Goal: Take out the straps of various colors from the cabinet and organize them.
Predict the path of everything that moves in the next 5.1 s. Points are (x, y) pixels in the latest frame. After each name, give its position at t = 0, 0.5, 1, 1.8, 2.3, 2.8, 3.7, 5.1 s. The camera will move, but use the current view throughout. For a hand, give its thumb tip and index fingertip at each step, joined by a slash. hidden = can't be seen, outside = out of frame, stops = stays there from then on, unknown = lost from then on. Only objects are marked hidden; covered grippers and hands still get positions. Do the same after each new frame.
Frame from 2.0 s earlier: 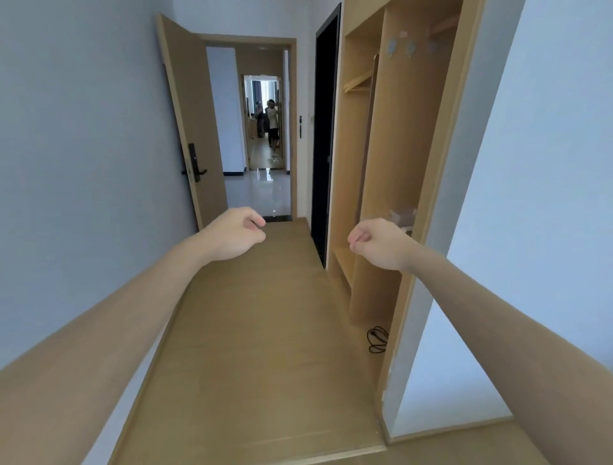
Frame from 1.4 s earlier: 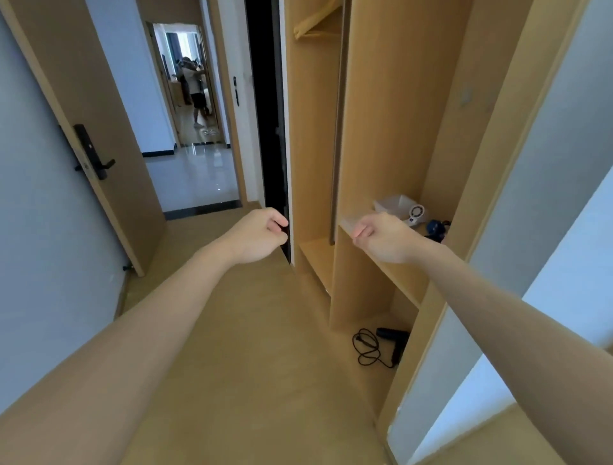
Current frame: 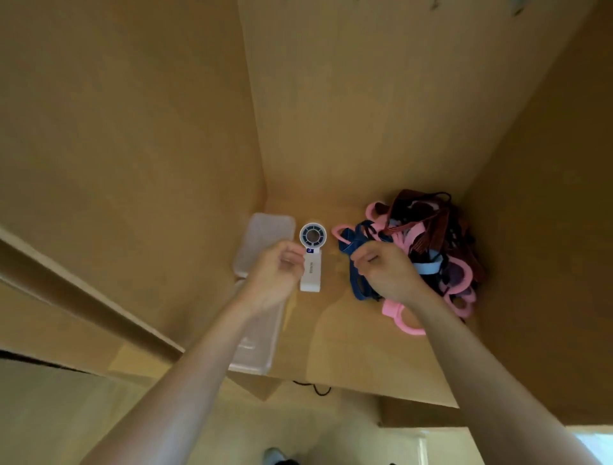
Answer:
red striped strap with hooks: (426, 219) (426, 219) (426, 219) (426, 219) (437, 173) (448, 109) (504, 79) (539, 120)
left hand: (298, 267)/(305, 257) (351, 267)/(359, 259) (349, 250)/(359, 243) (396, 222)/(400, 221) (443, 148)/(459, 148) (448, 44)/outside (469, 251)/(466, 215) (419, 230)/(415, 227)
right hand: (361, 262)/(351, 263) (423, 276)/(412, 273) (408, 256)/(398, 253) (470, 254)/(459, 248) (441, 181)/(461, 143) (440, 142)/(434, 144) (511, 61)/(525, 63) (552, 99)/(557, 90)

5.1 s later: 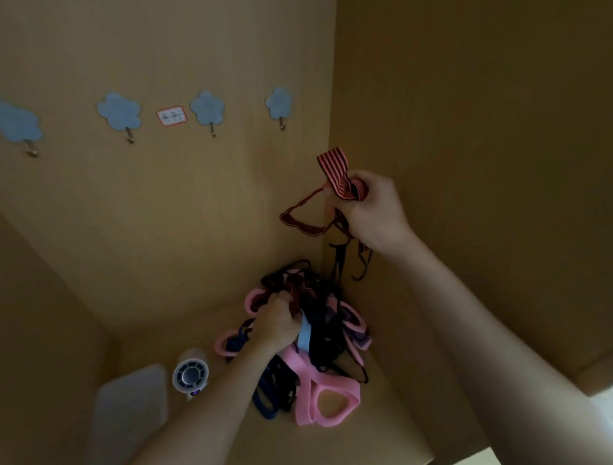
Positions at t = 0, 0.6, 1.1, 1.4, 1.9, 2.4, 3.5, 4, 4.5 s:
red striped strap with hooks: (339, 192) (349, 183) (347, 205) (331, 232) (340, 211) (304, 238) (291, 116) (320, 193) (276, 198)
left hand: (297, 311)/(292, 308) (282, 261)/(286, 255) (341, 270)/(330, 261) (330, 290)/(324, 273) (281, 264)/(286, 267) (243, 166)/(255, 175) (303, 274)/(300, 270) (245, 205)/(246, 208) (263, 175)/(261, 183)
right hand: (332, 196)/(332, 189) (331, 183)/(331, 185) (329, 204)/(329, 209) (329, 237)/(329, 228) (337, 216)/(335, 209) (297, 251)/(302, 255) (252, 95)/(271, 117) (319, 184)/(327, 202) (264, 247)/(271, 246)

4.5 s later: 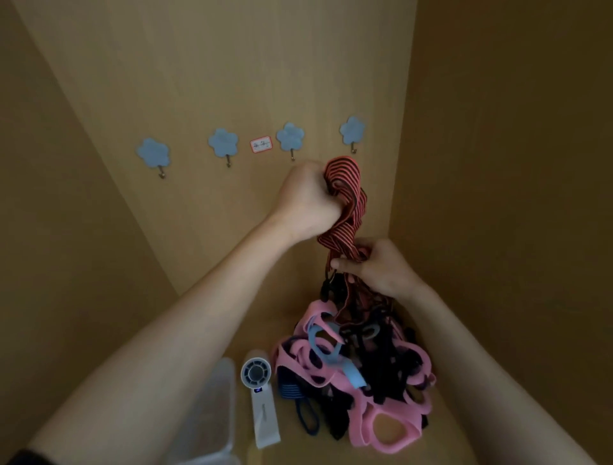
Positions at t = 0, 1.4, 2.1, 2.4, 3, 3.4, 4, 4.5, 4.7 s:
red striped strap with hooks: (345, 216) (367, 283) (360, 278) (355, 286) (349, 204) (270, 227) (213, 270) (248, 264) (276, 264)
black strap with hooks: (383, 364) (383, 364) (383, 364) (383, 364) (383, 364) (383, 364) (383, 364) (383, 364) (375, 352)
left hand: (336, 196)/(335, 202) (339, 301)/(340, 290) (328, 311)/(329, 315) (331, 311)/(334, 314) (331, 224)/(347, 244) (295, 260)/(299, 257) (244, 298)/(242, 298) (250, 287)/(250, 285) (272, 290)/(262, 296)
right hand: (331, 261)/(336, 260) (382, 301)/(387, 307) (368, 296)/(371, 298) (354, 303)/(343, 304) (351, 213)/(339, 220) (252, 233)/(256, 237) (217, 279)/(218, 288) (368, 305)/(360, 303) (366, 343)/(379, 322)

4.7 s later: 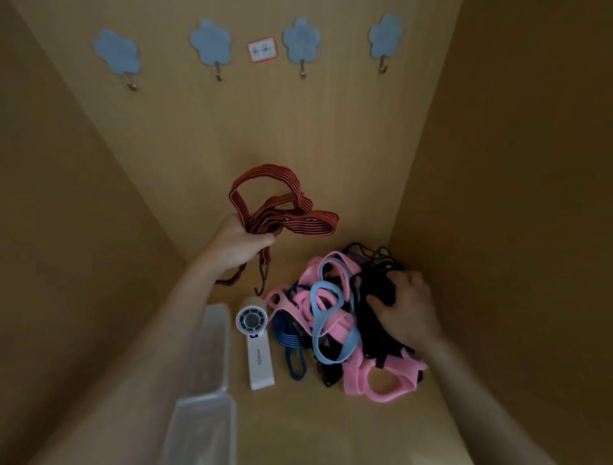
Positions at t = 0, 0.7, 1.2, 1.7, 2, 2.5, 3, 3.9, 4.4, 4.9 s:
red striped strap with hooks: (278, 211) (350, 421) (345, 451) (322, 445) stops
blue striped strap with hooks: (289, 339) (289, 339) (289, 339) (289, 339) (294, 344) (298, 346) (312, 338) (313, 333) (323, 291) (334, 270)
black strap with hooks: (381, 312) (387, 303) (395, 311) (397, 340) stops
light blue rubber band: (331, 321) (331, 321) (331, 321) (331, 321) (346, 299) (346, 301) (368, 324) stops
white handheld fan: (255, 340) (255, 340) (255, 340) (255, 340) (255, 340) (255, 340) (255, 340) (260, 341) (254, 350) (245, 361)
left hand: (272, 240)/(260, 246) (332, 434)/(337, 402) outside/(315, 400) (291, 416)/(310, 360) (281, 341)/(291, 325) (290, 327)/(297, 322) (301, 324)/(305, 320) (273, 333)/(278, 296) (269, 329)/(260, 297) (335, 296)/(322, 280)
right hand: (371, 300)/(387, 278) (393, 297)/(397, 286) (398, 307)/(414, 291) (344, 370)/(340, 348) (365, 314)/(368, 319) (358, 309)/(369, 283) (345, 315)/(351, 298) (323, 312)/(318, 320) (352, 263)/(340, 267) (361, 236)/(353, 251)

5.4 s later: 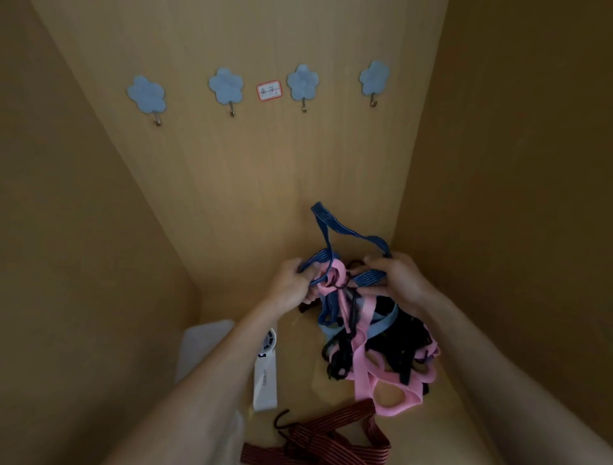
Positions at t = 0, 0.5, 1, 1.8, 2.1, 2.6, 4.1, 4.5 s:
blue striped strap with hooks: (335, 251) (334, 278) (357, 221) (428, 188) (343, 278) (309, 427) (333, 436) (320, 424)
black strap with hooks: (402, 340) (402, 340) (402, 340) (402, 340) (402, 340) (402, 340) (401, 321) (399, 319)
left hand: (317, 265)/(316, 278) (304, 245)/(310, 256) (382, 183)/(381, 204) (365, 291)/(372, 264) (306, 265)/(364, 284) (336, 438)/(331, 372) (351, 447)/(333, 434) (358, 440)/(353, 404)
right hand: (364, 260)/(357, 261) (367, 272)/(369, 264) (321, 243)/(326, 244) (393, 188)/(392, 207) (355, 272)/(361, 285) (321, 452)/(308, 436) (401, 328)/(399, 312) (392, 351)/(403, 328)

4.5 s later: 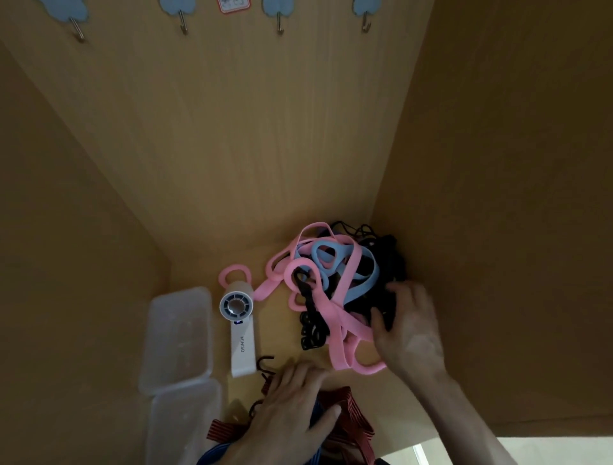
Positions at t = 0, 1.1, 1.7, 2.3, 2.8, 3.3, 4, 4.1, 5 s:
black strap with hooks: (385, 283) (397, 252) (403, 217) (393, 246) (375, 272) (376, 285) (388, 264) (395, 266) (415, 208)
light blue rubber band: (342, 268) (342, 268) (362, 247) (341, 258) (345, 257) (344, 267) (335, 257) (326, 257) (357, 275)
left hand: (340, 403)/(334, 368) (330, 307)/(318, 280) (373, 254)/(362, 230) (341, 241)/(343, 238) (345, 238)/(352, 241) (343, 246)/(351, 256) (324, 230)/(329, 235) (309, 232)/(316, 234) (386, 279)/(378, 279)
right hand: (376, 315)/(388, 291) (422, 213)/(414, 203) (433, 178)/(426, 167) (436, 217)/(423, 202) (367, 254)/(366, 216) (373, 261)/(360, 253) (400, 238)/(395, 221) (421, 216)/(424, 203) (479, 112)/(485, 102)

